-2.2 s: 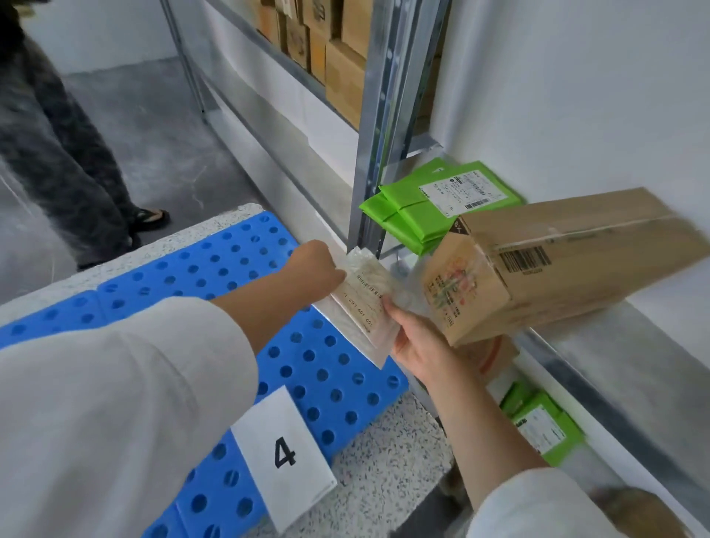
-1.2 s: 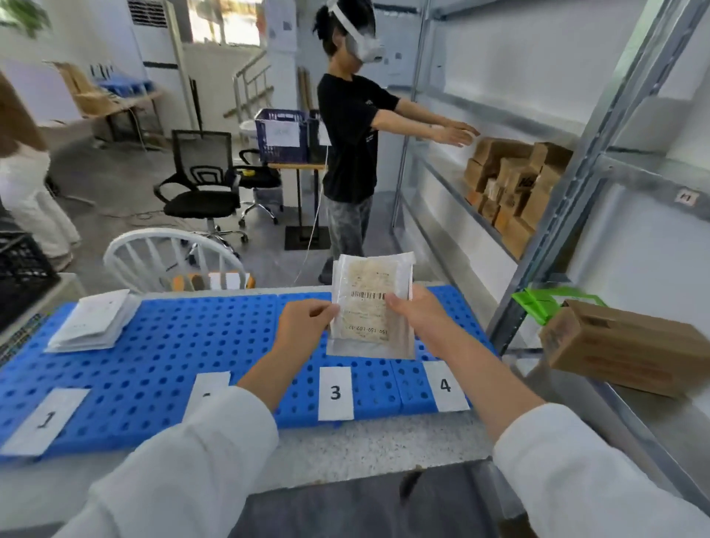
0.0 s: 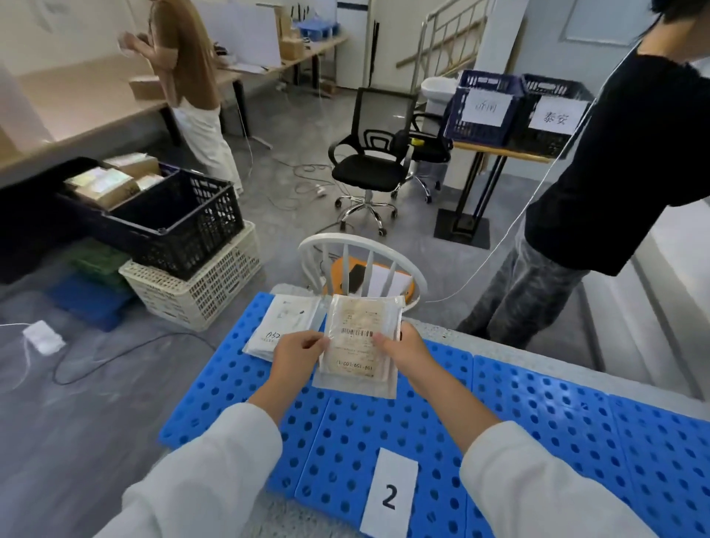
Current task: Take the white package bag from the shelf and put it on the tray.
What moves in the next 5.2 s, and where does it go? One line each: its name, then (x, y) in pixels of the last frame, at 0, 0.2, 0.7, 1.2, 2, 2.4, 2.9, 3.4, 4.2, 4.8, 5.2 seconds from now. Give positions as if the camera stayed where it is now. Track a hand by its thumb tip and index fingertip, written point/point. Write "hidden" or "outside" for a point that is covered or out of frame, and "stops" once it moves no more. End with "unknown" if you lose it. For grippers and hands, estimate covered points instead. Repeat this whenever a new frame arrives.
small white package bag with yellowed label: (359, 344) (339, 335) (291, 314) (292, 325) (287, 311) stops
left hand: (325, 340)/(332, 345) (307, 329)/(311, 338) (259, 306)/(262, 309) (264, 315)/(263, 312) (391, 314)/(403, 278) outside unknown
right hand: (373, 331)/(378, 324) (352, 324)/(358, 318) (296, 303)/(305, 301) (295, 322)/(315, 319) (420, 334)/(454, 315) outside unknown

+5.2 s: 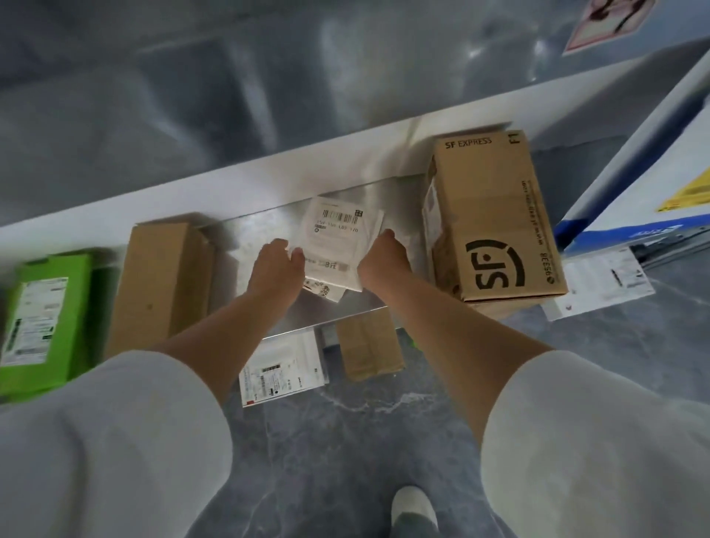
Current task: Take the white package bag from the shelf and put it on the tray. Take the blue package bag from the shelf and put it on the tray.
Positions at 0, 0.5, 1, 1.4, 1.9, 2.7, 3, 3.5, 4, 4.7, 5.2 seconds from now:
small white package bag with barcode label: (337, 243) (347, 262) (327, 314) (309, 468) hidden hidden hidden hidden hidden hidden hidden
left hand: (295, 246)/(289, 248) (301, 270)/(296, 262) (271, 339)/(277, 327) outside unknown
right hand: (369, 266)/(379, 246) (362, 283)/(382, 271) (349, 351)/(355, 328) outside/(341, 489) unknown

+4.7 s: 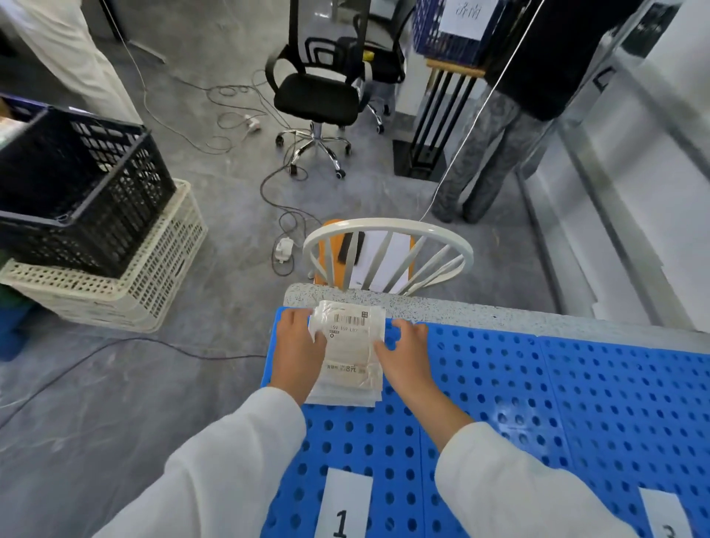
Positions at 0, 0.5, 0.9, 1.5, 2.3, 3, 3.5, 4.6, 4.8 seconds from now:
left hand: (320, 330)/(314, 311) (574, 370)/(563, 335) outside unknown
right hand: (377, 337)/(392, 320) (635, 424)/(656, 376) outside unknown

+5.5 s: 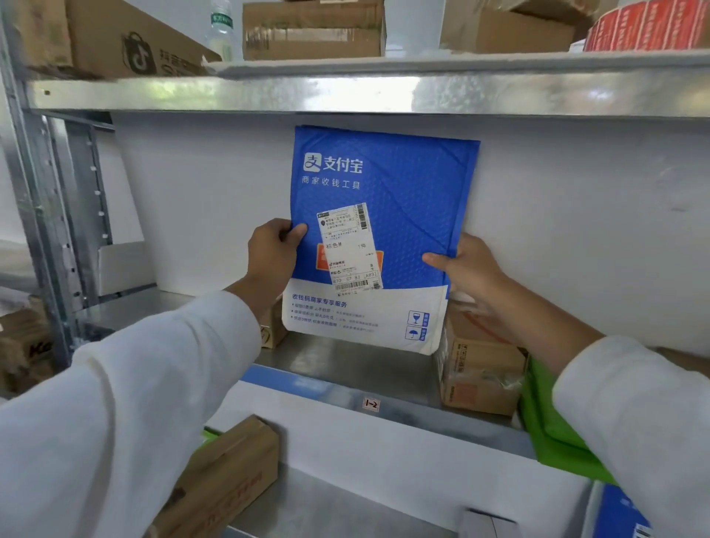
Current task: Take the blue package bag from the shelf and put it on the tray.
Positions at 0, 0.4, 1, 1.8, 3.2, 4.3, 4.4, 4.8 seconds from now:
blue Alipay package bag with tilted white label: (375, 238) (328, 264) outside hidden hidden hidden hidden hidden
left hand: (302, 221)/(300, 237) (212, 249)/(225, 274) outside unknown
right hand: (424, 253)/(424, 240) (393, 262)/(407, 242) outside/(224, 531) unknown

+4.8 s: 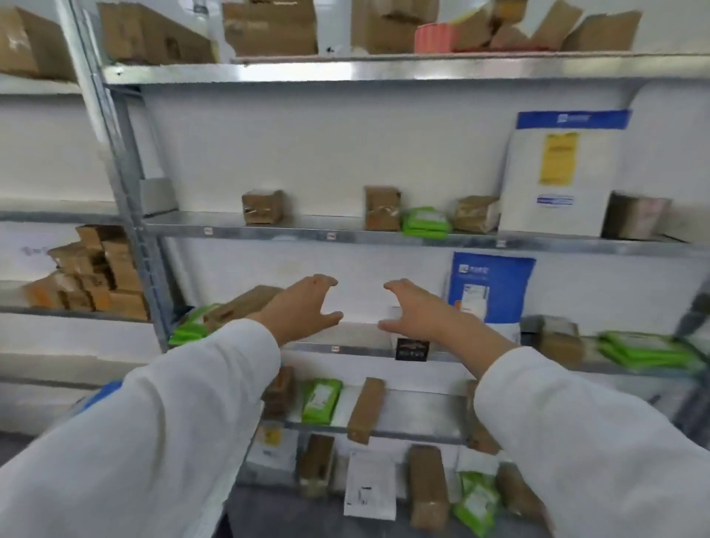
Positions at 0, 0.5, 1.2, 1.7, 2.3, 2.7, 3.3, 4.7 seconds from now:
white Alipay envelope with blue stripe and yellow label: (560, 173) (560, 173) (560, 173) (560, 173) (562, 172) (566, 170) (568, 178) (156, 508)
left hand: (343, 312)/(336, 279) (507, 286)/(503, 249) (519, 226)/(512, 207) (522, 201)/(512, 186) (517, 179)/(510, 184) (515, 181)/(509, 181) (513, 185)/(510, 188) outside
right hand: (376, 322)/(384, 281) (556, 311)/(571, 270) (547, 233)/(562, 210) (559, 205)/(574, 185) (589, 181)/(617, 164) (593, 187)/(610, 177) (594, 193)/(606, 185) (197, 459)/(201, 430)

